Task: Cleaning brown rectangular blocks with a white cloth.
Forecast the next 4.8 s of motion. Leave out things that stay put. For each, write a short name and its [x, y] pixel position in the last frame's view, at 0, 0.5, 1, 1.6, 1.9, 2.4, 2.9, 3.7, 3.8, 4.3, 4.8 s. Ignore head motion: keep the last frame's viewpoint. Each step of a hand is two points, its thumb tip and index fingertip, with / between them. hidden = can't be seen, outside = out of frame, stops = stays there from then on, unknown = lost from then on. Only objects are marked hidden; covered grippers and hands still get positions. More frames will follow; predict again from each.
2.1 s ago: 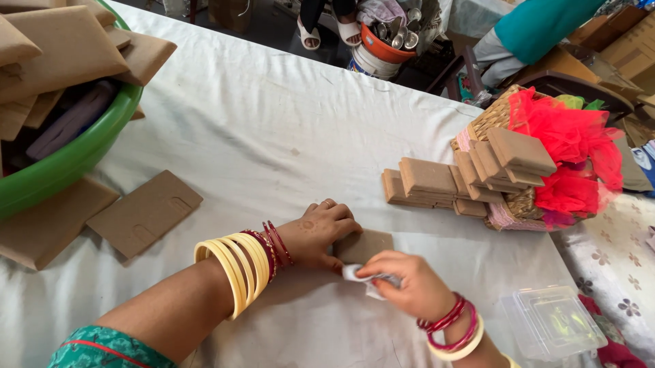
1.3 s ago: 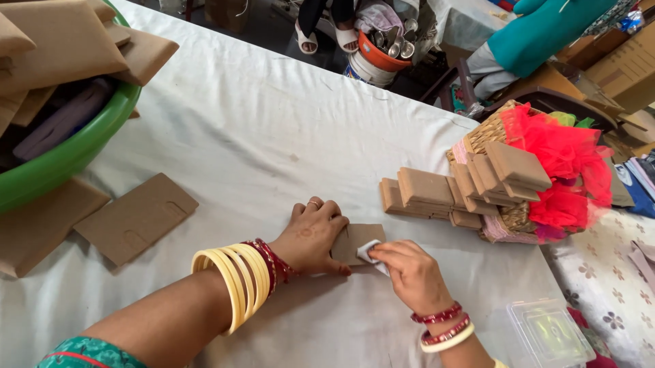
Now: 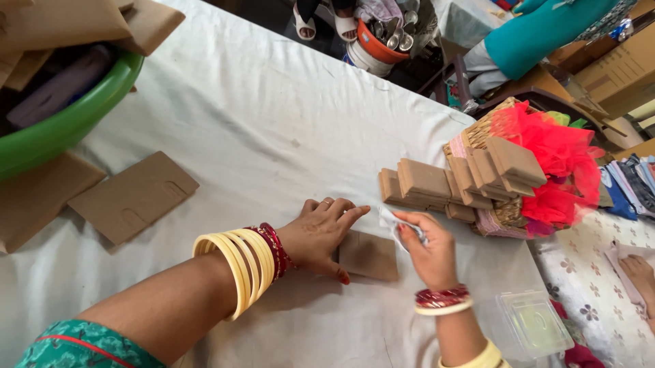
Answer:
white cloth: [400, 227] [366, 229] [351, 264] [394, 240] [378, 249] [402, 242] [394, 244] [358, 236] [361, 229] [422, 241] [388, 248]
brown rectangular block: [363, 256] [366, 257] [361, 249] [372, 255] [373, 254] [375, 255] [380, 258] [367, 259] [368, 258] [373, 258] [373, 257]
left hand: [344, 285]/[366, 206] [346, 286]/[354, 226] [340, 286]/[359, 215] [351, 279]/[357, 219] [352, 274]/[358, 222] [355, 277]/[357, 221] [354, 274]/[358, 227] [350, 282]/[350, 226] [351, 281]/[349, 225] [353, 288]/[363, 216] [352, 283]/[359, 230]
right hand: [402, 226]/[397, 215] [379, 227]/[369, 220] [367, 261]/[353, 261] [406, 240]/[396, 230] [387, 249]/[380, 247] [410, 240]/[404, 234] [401, 242]/[396, 238] [369, 237]/[365, 236] [371, 230]/[366, 226] [431, 234]/[429, 220] [393, 252]/[386, 244]

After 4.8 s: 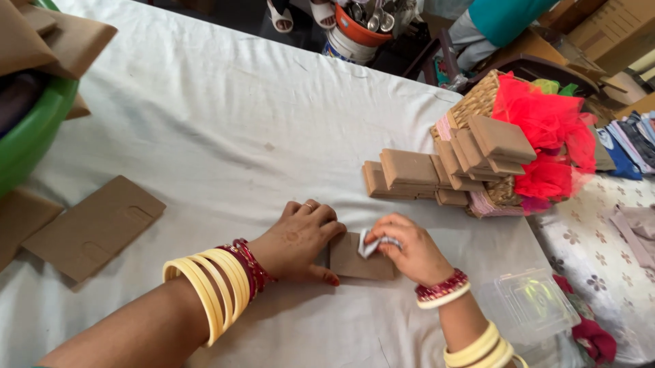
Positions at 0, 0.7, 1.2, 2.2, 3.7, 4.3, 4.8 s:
white cloth: [374, 243] [382, 249] [375, 248] [356, 234] [416, 230] [344, 320] [330, 312]
brown rectangular block: [357, 256] [355, 256] [354, 258] [345, 255] [369, 250] [345, 234] [362, 206]
left hand: [337, 285]/[341, 229] [334, 285]/[338, 231] [336, 289]/[339, 233] [336, 285]/[336, 228] [349, 250]/[339, 244] [332, 256]/[332, 205] [332, 229]/[347, 180]
right hand: [379, 248]/[370, 240] [382, 247]/[374, 242] [373, 251]/[370, 240] [353, 249]/[347, 241] [426, 224]/[418, 211] [340, 332]/[327, 323] [325, 327]/[315, 320]

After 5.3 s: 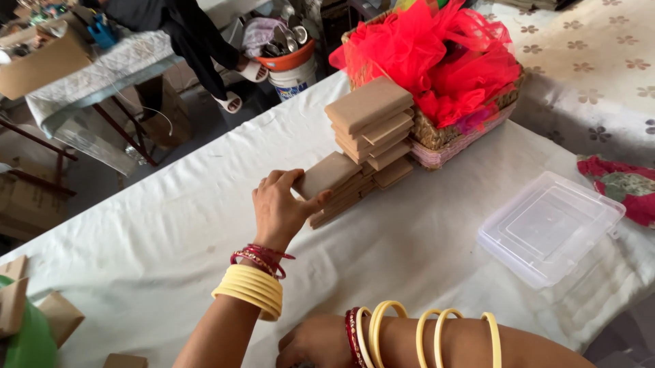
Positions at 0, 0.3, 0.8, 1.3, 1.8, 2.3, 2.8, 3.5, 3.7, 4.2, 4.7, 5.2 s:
white cloth: [299, 367] [300, 366] [302, 364] outside outside outside [310, 276] [337, 282] [320, 260] [296, 317] [291, 271] [323, 288]
brown rectangular block: [126, 362] [126, 362] [126, 362] outside outside [253, 310] [306, 288] [296, 291] [300, 292] [301, 286] [298, 294] [302, 292]
left hand: [327, 196]/[301, 174] [329, 190]/[304, 170] [334, 200]/[292, 161] [196, 344]/[163, 304] outside [262, 336]/[234, 285] [311, 323]/[285, 274] [305, 326]/[278, 273] [303, 326]/[281, 276] [306, 327]/[283, 275] [309, 327]/[274, 263] [306, 325]/[287, 273]
right hand: outside outside outside outside outside outside [305, 286]/[295, 275] [328, 288]/[323, 284] [317, 255]/[309, 247] [303, 315]/[292, 316] [296, 267]/[286, 263] [317, 290]/[309, 284]

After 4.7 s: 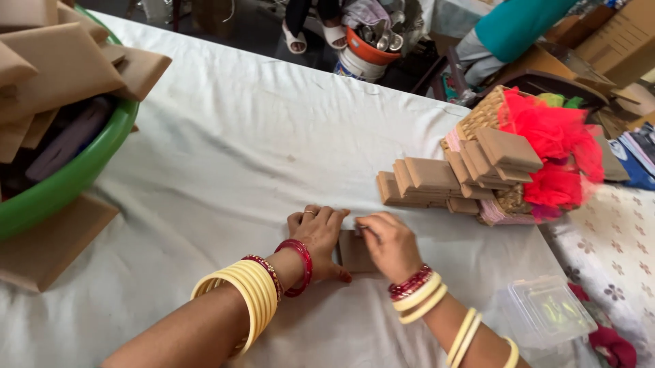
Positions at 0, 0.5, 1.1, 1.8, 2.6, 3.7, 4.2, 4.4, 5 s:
white cloth: [360, 228] [396, 261] [404, 285] [394, 230] [364, 223] [358, 256] [358, 253] [358, 251] [408, 236]
brown rectangular block: [358, 251] [359, 251] [365, 246] [364, 229] [352, 234] [355, 232] [356, 230] [359, 231] [363, 236]
left hand: [349, 283]/[345, 211] [347, 280]/[348, 227] [355, 266]/[342, 231] [350, 255]/[342, 202] [349, 261]/[343, 211] [349, 272]/[343, 212] [345, 281]/[349, 207] [349, 274]/[349, 214] [348, 255]/[346, 216]
right hand: [367, 228]/[361, 219] [387, 259]/[383, 250] [396, 284]/[388, 277] [391, 228]/[390, 222] [365, 223]/[362, 215] [362, 249]/[361, 242] [352, 242]/[343, 234] [365, 262]/[357, 257] [400, 233]/[399, 224]

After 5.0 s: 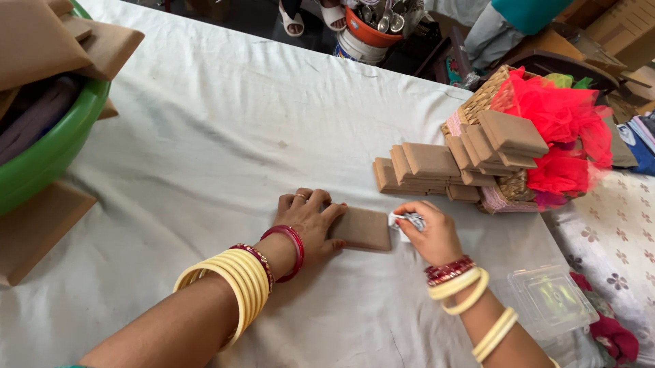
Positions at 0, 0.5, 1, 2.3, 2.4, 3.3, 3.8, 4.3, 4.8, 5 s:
white cloth: [406, 224] [399, 260] [349, 201] [407, 222] [400, 221] [390, 226] [385, 228] [384, 228] [432, 240] [385, 276]
brown rectangular block: [356, 228] [354, 226] [354, 226] [361, 226] [362, 226] [358, 226] [360, 229] [361, 235] stops
left hand: [343, 246]/[342, 206] [344, 247]/[342, 201] [342, 247]/[334, 197] [339, 245]/[345, 211] [340, 244]/[346, 206] [341, 250]/[341, 188] [343, 239]/[341, 201] [337, 243]/[342, 204] [342, 249]/[360, 199] [333, 252]/[357, 198]
right hand: [398, 221]/[397, 213] [391, 261]/[385, 256] [360, 198]/[348, 194] [398, 216]/[400, 211] [390, 216]/[390, 211] [373, 204]/[357, 199] [389, 226]/[381, 220] [386, 225]/[378, 220] [445, 225]/[435, 218] [381, 270]/[371, 265]

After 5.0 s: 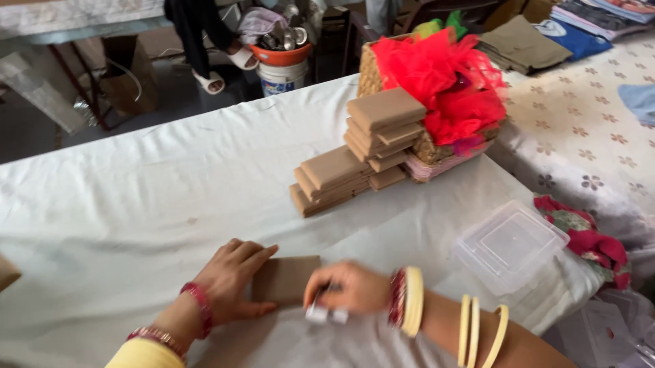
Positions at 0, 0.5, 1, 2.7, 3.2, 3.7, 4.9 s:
white cloth: [326, 309] [328, 317] [329, 317] hidden [226, 309] [387, 205] [246, 250]
brown rectangular block: [283, 280] [315, 173] [335, 164] [303, 172] stops
left hand: [271, 307]/[277, 243] [313, 199]/[282, 154] [335, 190]/[307, 144] [75, 281]/[34, 282] [264, 257]/[252, 270] [278, 189]/[280, 174] [280, 313]/[237, 237]
right hand: [320, 304]/[308, 304] [320, 323]/[310, 324] [321, 322]/[311, 321] outside [217, 321]/[218, 310] [372, 207]/[391, 191] [256, 238]/[237, 232]

